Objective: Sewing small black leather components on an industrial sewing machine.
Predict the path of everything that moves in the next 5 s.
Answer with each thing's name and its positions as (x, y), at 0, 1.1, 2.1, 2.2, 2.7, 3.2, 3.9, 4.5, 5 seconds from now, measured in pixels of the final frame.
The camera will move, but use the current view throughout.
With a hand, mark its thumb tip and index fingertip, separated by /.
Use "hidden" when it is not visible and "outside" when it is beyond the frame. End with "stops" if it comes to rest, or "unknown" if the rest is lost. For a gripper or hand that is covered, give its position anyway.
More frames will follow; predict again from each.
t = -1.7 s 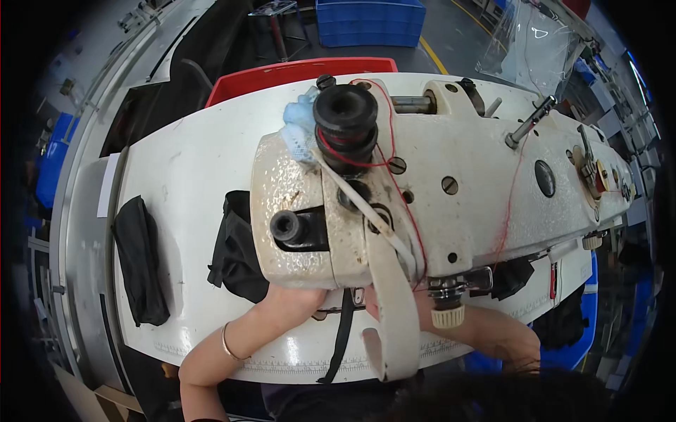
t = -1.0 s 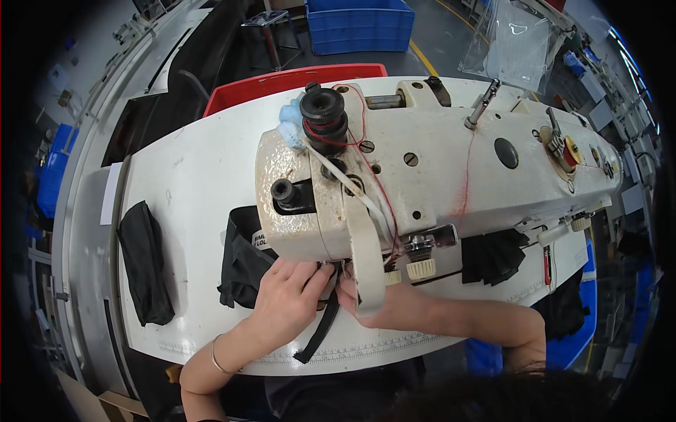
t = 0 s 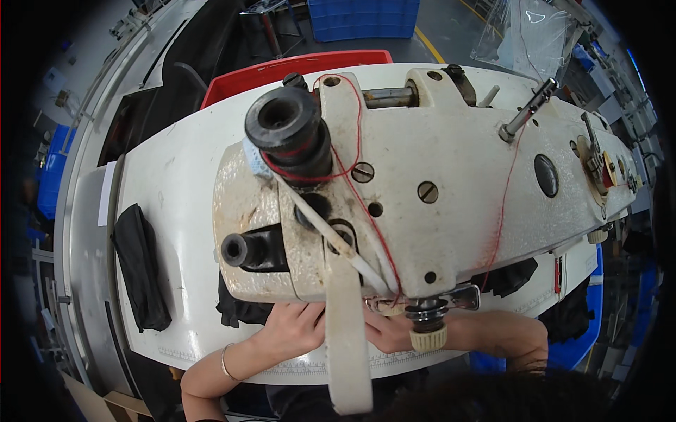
black fabric pouch with label: (241, 308) (233, 282) (225, 273) (224, 278) (242, 313) (246, 319) (303, 309) (274, 277) (281, 320)
black zipper strip: hidden (338, 341) (333, 343) (330, 352) hidden hidden (355, 324) (355, 311) (357, 322)
left hand: (318, 315)/(333, 299) (312, 310)/(333, 292) (300, 297)/(316, 276) (303, 299)/(320, 280) (321, 320)/(336, 299) (336, 318)/(350, 291) (330, 387)/(334, 380) (257, 329)/(267, 322) (345, 372)/(349, 359)
right hand: (366, 327)/(362, 318) (374, 317)/(366, 306) (370, 310)/(353, 289) (372, 313)/(354, 294) (376, 327)/(375, 320) (380, 324)/(380, 319) (375, 366)/(363, 356) (380, 364)/(369, 358) (384, 371)/(373, 359)

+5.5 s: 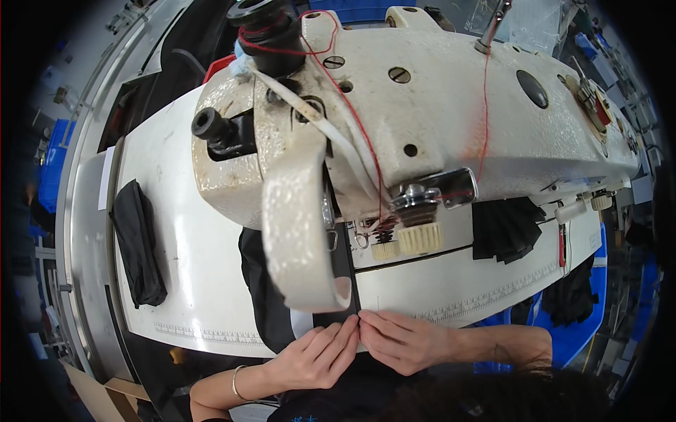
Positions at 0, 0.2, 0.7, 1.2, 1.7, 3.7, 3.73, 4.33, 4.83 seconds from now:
black fabric pouch with label: (269, 301) (274, 325) (252, 280) (305, 271) (336, 271) hidden hidden hidden (260, 270)
left hand: (341, 345)/(349, 330) (342, 343)/(349, 328) (314, 349)/(320, 333) (340, 346)/(347, 331) (335, 347)/(349, 327) (313, 290)/(320, 265) (312, 290)/(319, 266) (318, 280)/(331, 265) (315, 285)/(330, 264)
right hand: (385, 346)/(372, 330) (385, 346)/(372, 329) (385, 346)/(372, 329) (384, 347)/(371, 331) (386, 348)/(371, 329) (382, 267)/(372, 252) (381, 268)/(372, 252) (382, 268)/(372, 252) (381, 238)/(376, 225)

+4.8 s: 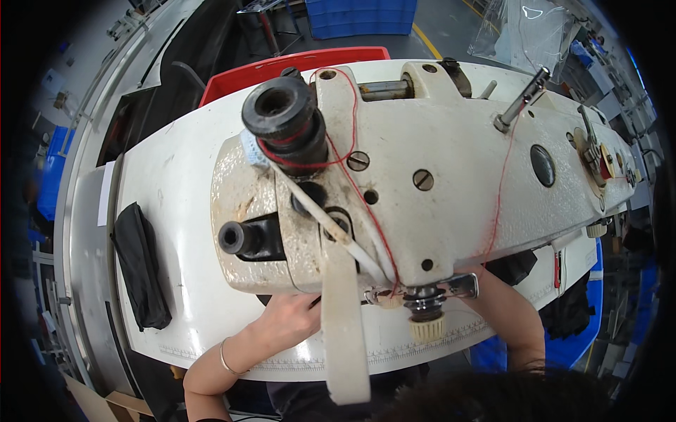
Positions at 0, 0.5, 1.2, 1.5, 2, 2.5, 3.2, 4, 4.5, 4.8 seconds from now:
black fabric pouch with label: (264, 300) (223, 160) (245, 250) (280, 349) (556, 325) hidden hidden hidden hidden hidden
black fabric pouch with label: (140, 267) (140, 267) (140, 267) (140, 267) (140, 267) (140, 267) (122, 273) (239, 325) (226, 340) (237, 339)
left hand: (317, 313)/(332, 293) (319, 278)/(328, 258) (304, 328)/(303, 322) (370, 416)/(381, 400) (356, 356)/(371, 340) (330, 352)/(326, 353) (156, 305)/(143, 297) (242, 331)/(241, 312) (219, 299)/(214, 286) (247, 241)/(245, 235)
right hand: (381, 269)/(376, 254) (377, 285)/(374, 283) (372, 286)/(353, 288) (313, 373)/(293, 341) (531, 361)/(546, 340) (487, 333)/(493, 323) (164, 307)/(140, 279) (262, 368)/(244, 353) (291, 381)/(263, 373) (286, 333)/(262, 313)

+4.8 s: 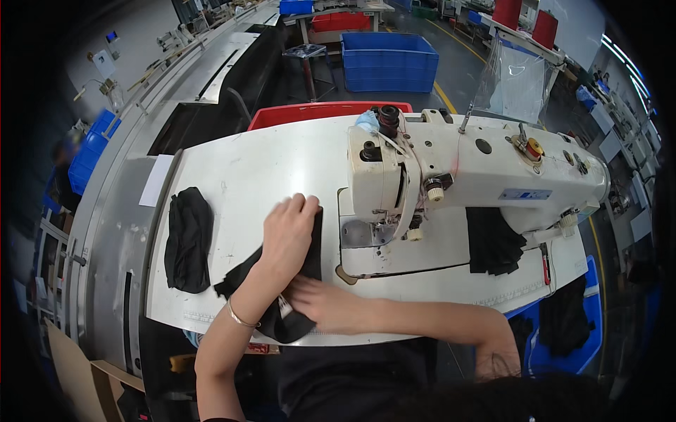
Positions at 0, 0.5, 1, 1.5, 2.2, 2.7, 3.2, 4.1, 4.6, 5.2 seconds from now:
black fabric pouch with label: (287, 287) (332, 274) (329, 264) (340, 248) stops
black zipper strip: hidden hidden hidden hidden hidden hidden (467, 331) (379, 343) (373, 350) (383, 365)
left hand: (310, 217)/(311, 211) (358, 206)/(364, 192) (348, 206)/(351, 194) (299, 227)/(302, 230) (434, 297)/(438, 291) (455, 201)/(455, 193) (469, 271)/(471, 266) (348, 334)/(350, 332) (301, 376)/(300, 369) (386, 356)/(397, 349)
right hand: (318, 308)/(301, 287) (372, 314)/(364, 296) (374, 302)/(369, 281) (463, 216)/(460, 196) (453, 200)/(454, 178) (481, 210)/(480, 188) (479, 344)/(467, 325) (405, 341)/(406, 335) (429, 360)/(423, 350) (386, 388)/(383, 382)

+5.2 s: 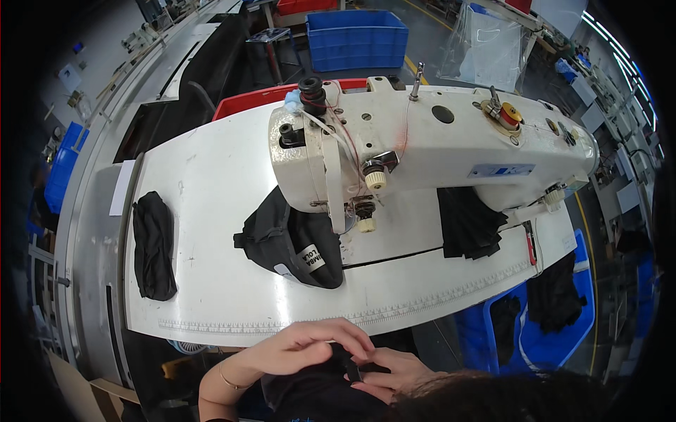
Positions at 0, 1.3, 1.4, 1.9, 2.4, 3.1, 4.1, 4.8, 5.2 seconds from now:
black fabric pouch with label: (289, 243) hidden hidden hidden hidden (235, 221) (238, 215) (262, 212) (248, 238)
black zipper strip: (350, 366) hidden hidden hidden hidden (342, 290) (348, 300) (347, 307) (349, 320)
left hand: (347, 360)/(359, 352) (310, 274)/(316, 255) (303, 265)/(312, 250) (314, 273)/(325, 257) (316, 267)/(326, 249) (315, 280)/(327, 264) (316, 268)/(327, 244) (305, 255)/(309, 243) (303, 268)/(316, 253)
right hand: (358, 388)/(355, 381) (363, 279)/(369, 276) (363, 286)/(367, 282) (348, 298)/(346, 289) (343, 298)/(342, 287) (354, 290)/(351, 282) (346, 287)/(340, 271) (359, 271)/(345, 264) (359, 278)/(348, 269)

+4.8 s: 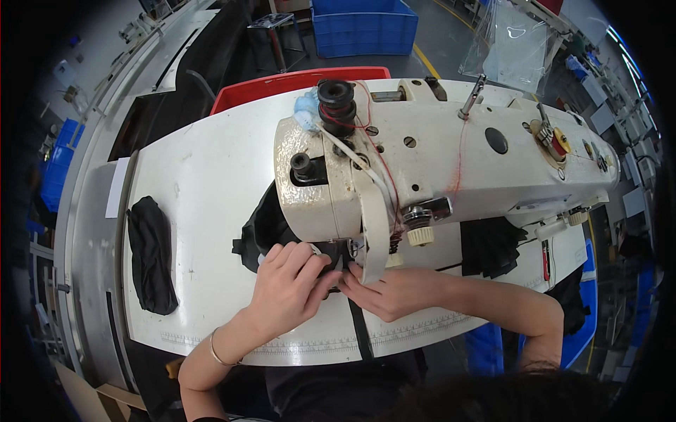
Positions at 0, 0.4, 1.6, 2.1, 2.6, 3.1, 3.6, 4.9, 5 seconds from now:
black fabric pouch with label: (269, 232) (252, 257) (260, 247) (303, 288) (297, 275) (302, 290) (304, 292) (300, 296) (293, 296)
black zipper strip: (360, 327) (362, 340) (363, 327) (368, 311) (359, 303) (359, 309) (358, 307) hidden hidden
left hand: (318, 276)/(322, 264) (314, 285)/(328, 270) (322, 281)/(333, 263) (334, 367)/(334, 360) (264, 302)/(270, 289) (330, 366)/(344, 351) (327, 362)/(339, 347) (334, 348)/(340, 334) (329, 328)/(338, 310)
right hand: (374, 288)/(359, 281) (373, 295)/(362, 286) (374, 301)/(361, 295) (380, 360)/(368, 332) (381, 369)/(371, 353) (380, 373)/(371, 357) (381, 374)/(372, 358) (378, 360)/(370, 340) (374, 340)/(365, 320)

